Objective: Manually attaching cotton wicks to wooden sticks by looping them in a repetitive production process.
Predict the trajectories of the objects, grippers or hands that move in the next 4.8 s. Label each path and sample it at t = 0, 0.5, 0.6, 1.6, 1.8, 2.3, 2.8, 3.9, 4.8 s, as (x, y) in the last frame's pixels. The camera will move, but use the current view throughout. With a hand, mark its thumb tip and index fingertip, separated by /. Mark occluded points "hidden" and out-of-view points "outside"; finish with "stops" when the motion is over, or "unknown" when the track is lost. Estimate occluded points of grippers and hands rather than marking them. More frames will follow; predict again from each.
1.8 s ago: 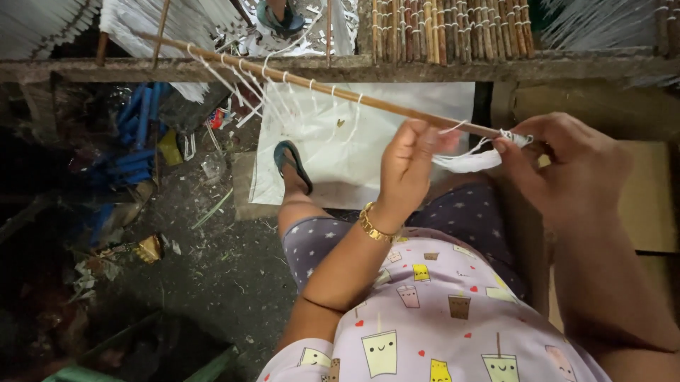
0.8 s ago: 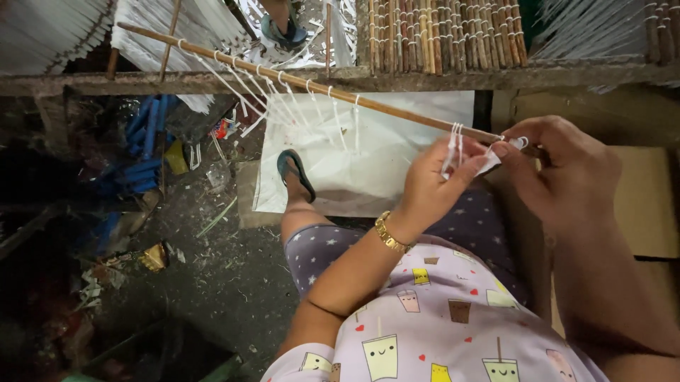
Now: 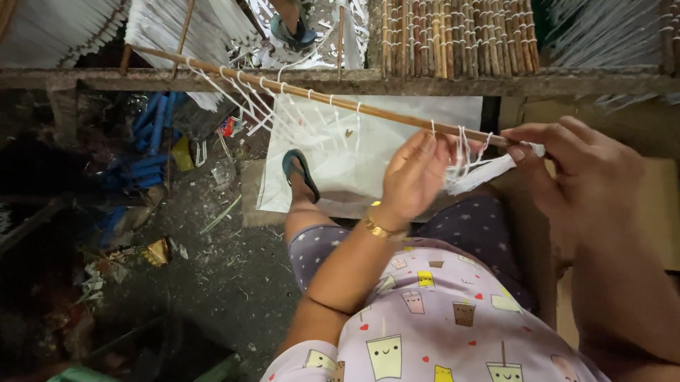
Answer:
wooden stick with looped wicks: (345, 104) (335, 84) (333, 83) (339, 99) (320, 83) (321, 91) (288, 114) (320, 99) (375, 38)
small bundle of white cotton wicks: (487, 172) (487, 153) (486, 148) (493, 156) (495, 159) (493, 168) (489, 170) (475, 168) (547, 204)
left hand: (432, 141)/(446, 150) (372, 125)/(382, 121) (375, 124)/(383, 119) (462, 132)/(485, 117) (494, 168)/(497, 157) (489, 162)/(498, 161) (404, 133)/(411, 125) (491, 171)/(502, 163) (465, 144)/(465, 178)
right hand: (516, 143)/(510, 135) (514, 132)/(512, 127) (516, 131)/(512, 124) (530, 143)/(520, 132) (535, 146)/(519, 132) (522, 145)/(515, 136) (582, 169)/(558, 153) (528, 161)/(524, 148) (620, 135)/(579, 109)

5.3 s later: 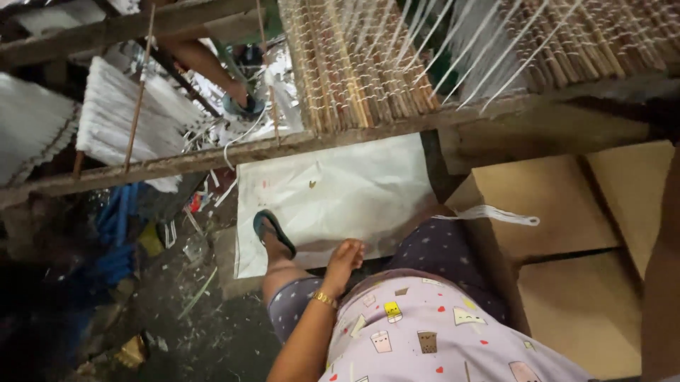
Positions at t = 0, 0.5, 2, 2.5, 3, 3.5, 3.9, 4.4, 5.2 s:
wooden stick with looped wicks: (460, 47) (566, 8) hidden hidden hidden hidden hidden hidden hidden
small bundle of white cotton wicks: (491, 213) (491, 213) (491, 213) (492, 216) (345, 222) (305, 238) (309, 211) (360, 213) (278, 222)
wooden stick with looped wicks: hidden hidden hidden hidden hidden hidden (347, 195) (468, 231) (385, 175)
left hand: (357, 242)/(363, 245) (353, 252)/(357, 257) (344, 258)/(347, 262) (362, 250)/(364, 248) (361, 227)/(357, 209) (321, 233)/(319, 236) (323, 201)/(317, 205) (370, 216)/(364, 200) (227, 223)/(214, 208)

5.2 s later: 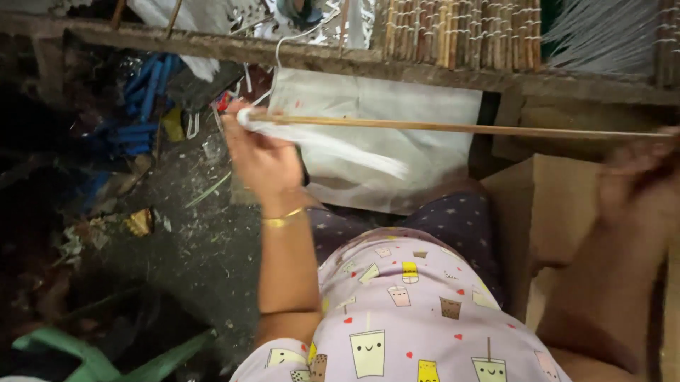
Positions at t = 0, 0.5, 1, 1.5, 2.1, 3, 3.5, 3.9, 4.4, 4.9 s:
small bundle of white cotton wicks: (319, 143) (426, 170) (455, 172) (464, 172) (463, 169) (522, 191) (521, 190) (500, 182) (467, 166) (467, 163)
wooden stick with looped wicks: (457, 127) (414, 151) (445, 155) (443, 147) (442, 139) (477, 151) (478, 155) (462, 141) (420, 141) (433, 130)
left hand: (268, 127)/(258, 104) (334, 129)/(336, 111) (465, 171)/(469, 162) (455, 169)/(466, 167) (452, 167)/(466, 164) (318, 114)/(349, 99) (330, 118)/(350, 98) (384, 126)/(397, 107) (469, 170)/(478, 154) (455, 162)/(460, 148)
right hand: (674, 141)/(669, 132) (503, 185)/(496, 174) (502, 169)/(487, 153) (489, 165)/(492, 160) (488, 164)/(499, 154) (600, 179)/(610, 202) (598, 183)/(604, 192) (552, 169)/(562, 171) (502, 150)/(495, 145) (495, 150)/(498, 146)

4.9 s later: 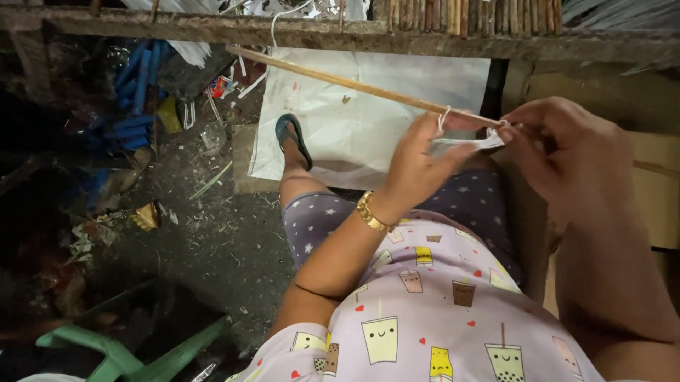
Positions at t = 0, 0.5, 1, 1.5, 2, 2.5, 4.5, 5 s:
small bundle of white cotton wicks: (476, 142) (472, 149) (478, 140) (474, 152) (469, 146) (480, 141) (555, 118) (509, 147)
wooden stick with looped wicks: (441, 109) (443, 108) (446, 120) (453, 124) (446, 119) (447, 116) (465, 69) (405, 88)
left hand: (465, 142)/(470, 127) (435, 123)/(440, 113) (470, 147)/(477, 146) (446, 134)/(459, 138) (443, 134)/(449, 119) (436, 131)/(437, 126) (513, 105)/(533, 89) (499, 143)/(506, 136)
right hand: (508, 128)/(511, 124) (502, 130)/(516, 127) (483, 140)/(501, 133) (487, 134)/(508, 141) (513, 134)/(500, 126) (527, 135)/(510, 124) (572, 113)/(559, 101) (541, 126)/(532, 118)

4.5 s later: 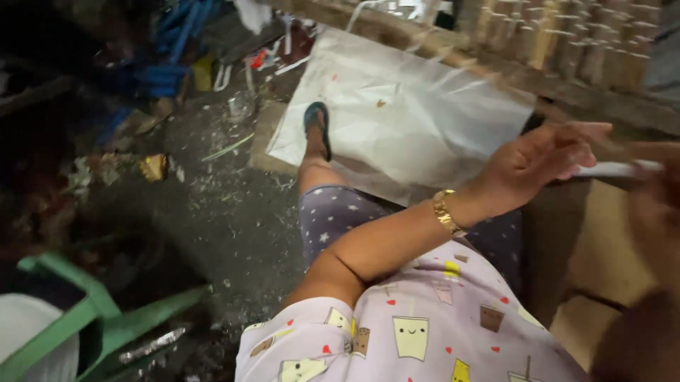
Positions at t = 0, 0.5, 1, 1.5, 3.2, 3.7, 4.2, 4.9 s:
small bundle of white cotton wicks: (611, 170) (562, 187) (544, 174) (551, 179) (543, 178) (566, 165) (593, 165) (566, 191)
wooden stick with looped wicks: (531, 101) (473, 104) (480, 104) (476, 102) (457, 78) (500, 73) (535, 69) (462, 91)
left hand: (572, 148)/(596, 136) (552, 181)/(561, 176) (510, 143)/(519, 148) (545, 173)/(556, 159) (439, 93)/(456, 102) (431, 100)/(446, 123) (531, 125)/(553, 102) (563, 187)/(571, 182)
right hand: (630, 170)/(619, 154) (603, 174)/(594, 164) (596, 171)/(594, 166) (596, 172)/(593, 168) (596, 163)/(593, 157) unknown

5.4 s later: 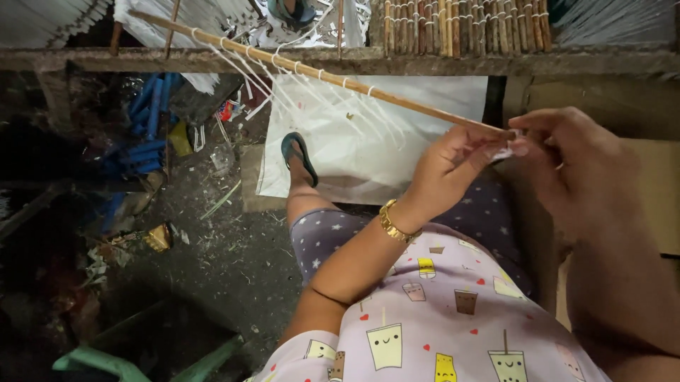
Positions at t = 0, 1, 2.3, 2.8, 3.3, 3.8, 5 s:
small bundle of white cotton wicks: (501, 153) (484, 144) (448, 155) hidden hidden hidden hidden
wooden stick with looped wicks: (356, 87) (344, 79) (343, 67) (405, 18) (370, 53) (301, 119) (197, 135)
thin rod loaded with wick bundles: (346, 25) (346, 25) (346, 25) (346, 25) (346, 25) (346, 25) (477, 10)
left hand: (491, 147)/(501, 138) (496, 150)/(497, 123) (383, 110)/(394, 101) (375, 146)/(388, 159) (425, 101)/(436, 60) (416, 129)/(430, 122) (343, 124)/(365, 108)
right hand: (523, 140)/(518, 124) (522, 135)/(519, 129) (526, 123)/(523, 119) (597, 79)/(586, 69) (552, 97)/(550, 91) (442, 151)/(440, 124) (593, 28)/(590, 11)

